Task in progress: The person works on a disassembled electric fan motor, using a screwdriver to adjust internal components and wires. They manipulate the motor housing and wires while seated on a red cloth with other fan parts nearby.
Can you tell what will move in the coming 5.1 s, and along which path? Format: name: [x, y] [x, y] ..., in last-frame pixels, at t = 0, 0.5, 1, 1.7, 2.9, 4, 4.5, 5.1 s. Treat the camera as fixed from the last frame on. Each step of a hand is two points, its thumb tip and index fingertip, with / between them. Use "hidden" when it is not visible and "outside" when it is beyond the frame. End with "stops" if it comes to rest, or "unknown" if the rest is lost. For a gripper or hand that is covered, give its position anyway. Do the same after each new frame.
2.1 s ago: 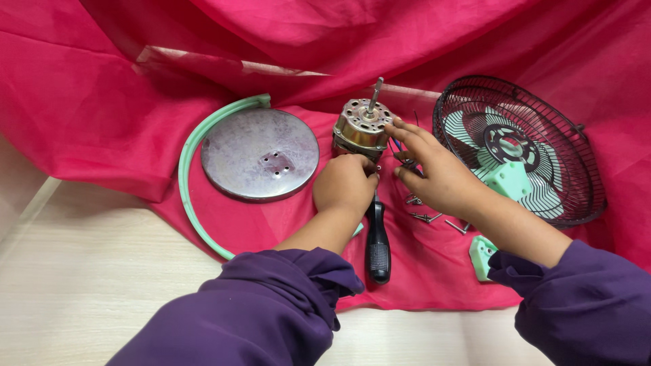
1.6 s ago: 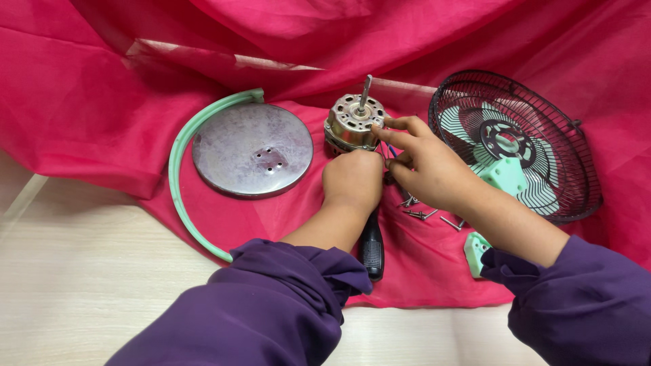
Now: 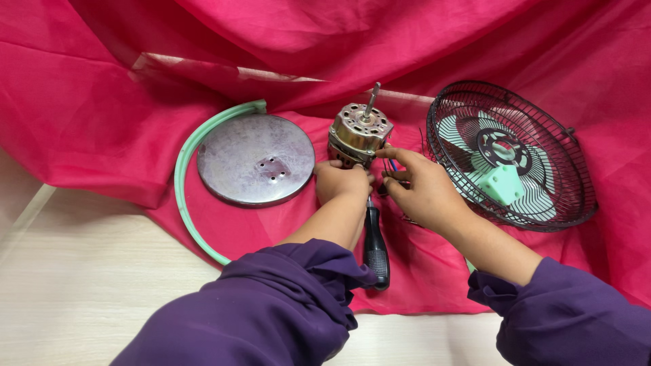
left hand: [359, 168]/[338, 164] [359, 166]/[340, 167] [356, 167]/[342, 167] [355, 167]/[341, 166] [358, 168]/[344, 165] [355, 169]/[343, 165] [357, 146]/[358, 157] [368, 153]/[353, 167]

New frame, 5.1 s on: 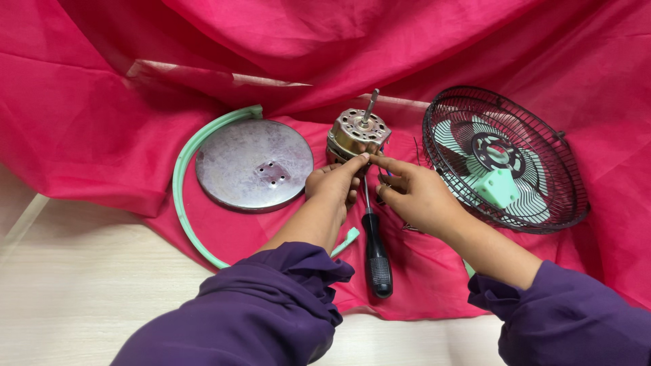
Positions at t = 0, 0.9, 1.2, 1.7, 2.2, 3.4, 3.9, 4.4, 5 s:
black-handled screwdriver: [375, 241] [368, 243] [367, 246] [438, 159] [472, 103] [455, 108] [458, 110] [466, 109] [460, 109]
right hand: [381, 192]/[373, 157] [384, 241]/[367, 227] [380, 250]/[363, 232] [425, 171]/[436, 147] [455, 117]/[572, 71] [441, 117]/[543, 65] [445, 122]/[541, 71] [454, 120]/[553, 75] [447, 123]/[547, 71]

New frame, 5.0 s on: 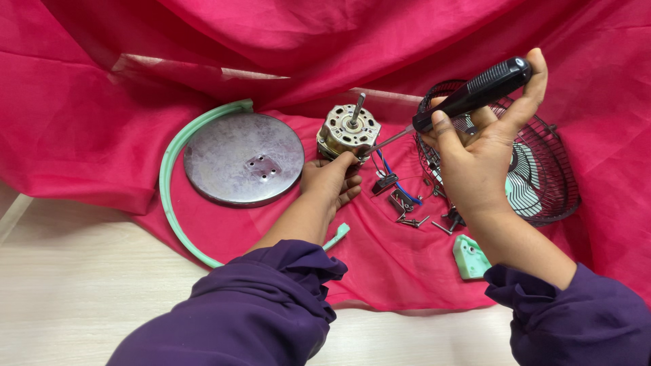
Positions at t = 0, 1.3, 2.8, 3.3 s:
black-handled screwdriver: [451, 106] [437, 92] stops
left hand: [354, 157]/[340, 163] [358, 175]/[324, 162] [356, 172]/[322, 158] [351, 170]/[324, 155]
right hand: [438, 120]/[536, 69] [427, 114]/[507, 42] stops

